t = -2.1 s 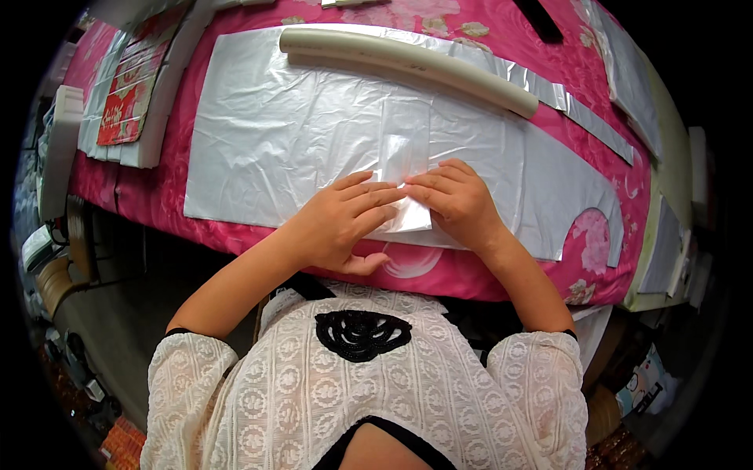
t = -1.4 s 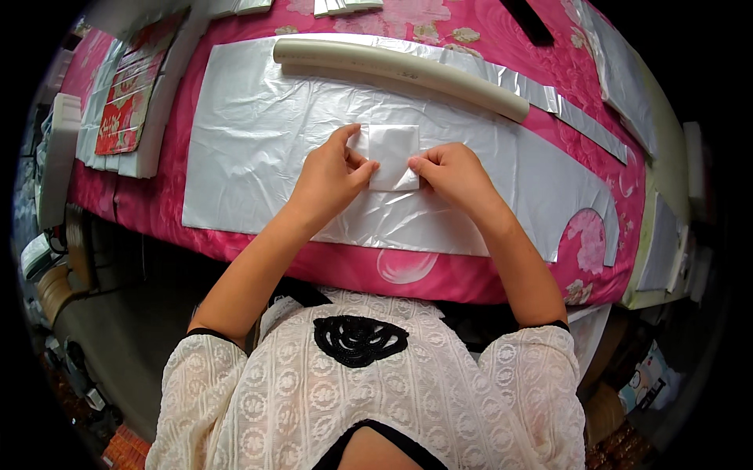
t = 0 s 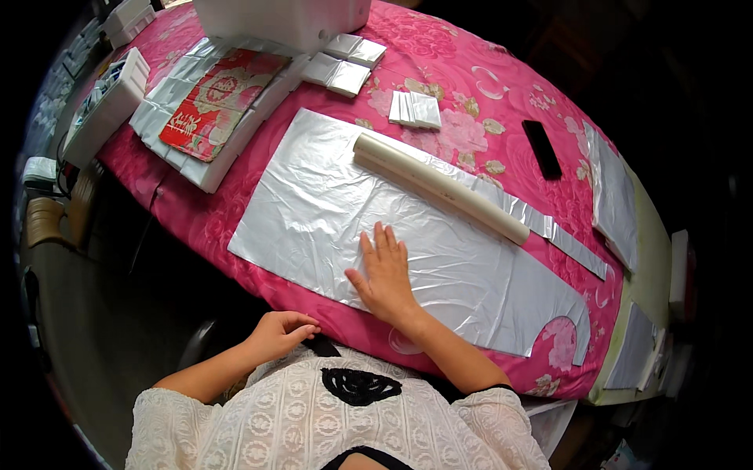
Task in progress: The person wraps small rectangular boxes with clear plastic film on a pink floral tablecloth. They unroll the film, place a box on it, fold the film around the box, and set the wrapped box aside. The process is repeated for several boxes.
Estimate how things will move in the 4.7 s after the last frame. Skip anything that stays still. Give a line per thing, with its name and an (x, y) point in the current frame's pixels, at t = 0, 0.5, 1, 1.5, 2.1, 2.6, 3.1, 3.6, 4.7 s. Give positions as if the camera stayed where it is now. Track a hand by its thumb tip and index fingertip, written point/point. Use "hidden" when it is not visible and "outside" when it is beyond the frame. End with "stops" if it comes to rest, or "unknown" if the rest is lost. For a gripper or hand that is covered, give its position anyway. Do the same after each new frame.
small folded white plastic packet: (384, 264) (334, 272) (399, 113) hidden hidden hidden hidden hidden hidden
stack of folded white plastic packets: (414, 109) (414, 109) (420, 114) (440, 91) (393, 221) (420, 145) (394, 73) (394, 70) (395, 62)
left hand: (313, 327)/(319, 325) (312, 280)/(316, 264) (401, 113)/(389, 108) (430, 99)/(426, 95) (402, 239)/(382, 180) (397, 219)/(371, 168) (399, 224)/(378, 173) (399, 224)/(381, 174) (400, 222)/(388, 181)
right hand: (346, 272)/(365, 234) (357, 269)/(360, 262) (438, 120)/(445, 123) (425, 108)/(441, 93) (382, 236)/(413, 180) (417, 162)/(416, 155) (395, 81)/(402, 86) (389, 85)/(405, 84) (348, 99)/(358, 80)

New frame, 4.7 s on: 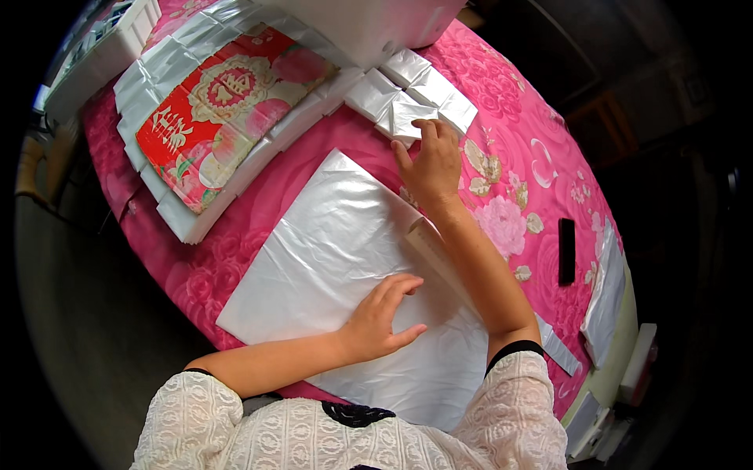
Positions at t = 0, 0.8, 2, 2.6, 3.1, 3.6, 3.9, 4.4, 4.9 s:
cream plastic pipe: (461, 286) (461, 286) (461, 286) (477, 294) (456, 376) (461, 385) (471, 393) (459, 382) (462, 387)
thin translucent plastic apron sheet: (365, 276) (365, 276) (365, 276) (365, 276) (365, 276) (481, 375) (500, 396) (404, 321) (436, 358)
left hand: (421, 329)/(420, 282) (391, 279)/(389, 244) (366, 92)/(371, 96) (395, 302)/(404, 265) (438, 405)/(471, 373) (446, 406)/(478, 382) (468, 418)/(475, 396) (342, 292)/(336, 288) (398, 332)/(430, 325)
right hand: (395, 146)/(413, 123) (419, 121)/(416, 106) (403, 139)/(407, 108) (485, 334)/(504, 308) (476, 389)/(493, 371) (538, 404)/(539, 406) (479, 416)/(488, 415) (405, 438)/(422, 437) (411, 441)/(417, 437)

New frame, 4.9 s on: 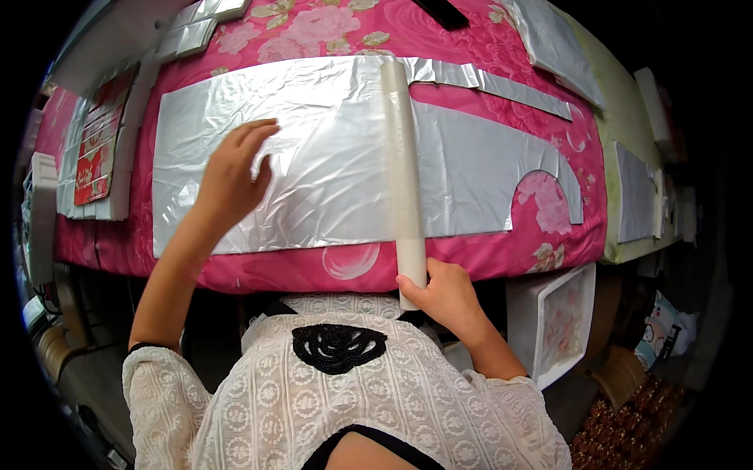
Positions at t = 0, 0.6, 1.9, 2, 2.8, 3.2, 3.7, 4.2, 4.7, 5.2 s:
cream plastic pipe: (405, 179) (400, 177) (403, 169) (403, 169) (403, 169) (403, 169) (398, 176) (225, 203) (170, 197) (163, 201)
thin translucent plastic apron sheet: (324, 159) (313, 141) (294, 144) (293, 145) (298, 150) (301, 150) (284, 151) (224, 168) (182, 163) (177, 157)
left hand: (258, 158)/(270, 128) (382, 197)/(380, 148) (392, 200)/(387, 153) (395, 200)/(391, 154) (388, 201)/(383, 153) (388, 202)/(384, 153) (376, 201)/(380, 147) (175, 222)/(178, 195) (209, 287)/(164, 262) (179, 304)/(228, 260)
right hand: (401, 279)/(416, 275) (395, 151)/(406, 165) (158, 198)/(163, 149) (156, 208)/(161, 159) (422, 72)/(432, 47) (556, 93)/(579, 92) (410, 220)/(401, 171) (239, 251)/(213, 234) (168, 213)/(153, 191) (143, 155)/(160, 134)

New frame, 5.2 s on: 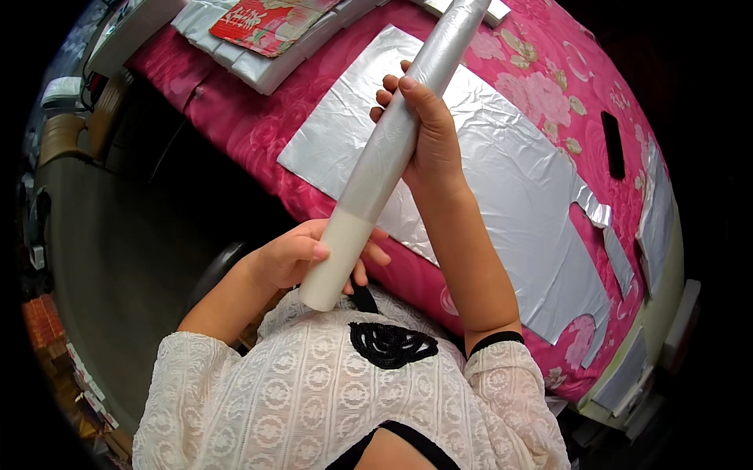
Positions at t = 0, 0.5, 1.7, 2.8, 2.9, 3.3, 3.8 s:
cream plastic pipe: (394, 141) (469, 192) (413, 233) (476, 244) (476, 244) (476, 244) (568, 216)
thin translucent plastic apron sheet: (412, 106) (492, 157) (441, 214) (487, 199) (498, 201) (487, 198) (488, 211)
left hand: (331, 249)/(381, 232) (409, 285)/(422, 269) (354, 277)/(365, 282) (435, 288)/(472, 268) (423, 308)/(460, 268) (420, 319)/(454, 269) (423, 317)/(469, 272)
right hand: (406, 79)/(404, 67) (482, 149)/(476, 134) (503, 172)/(502, 182) (534, 157)/(531, 158) (534, 157)/(531, 160) (515, 217)/(529, 183) (565, 251)/(583, 230)

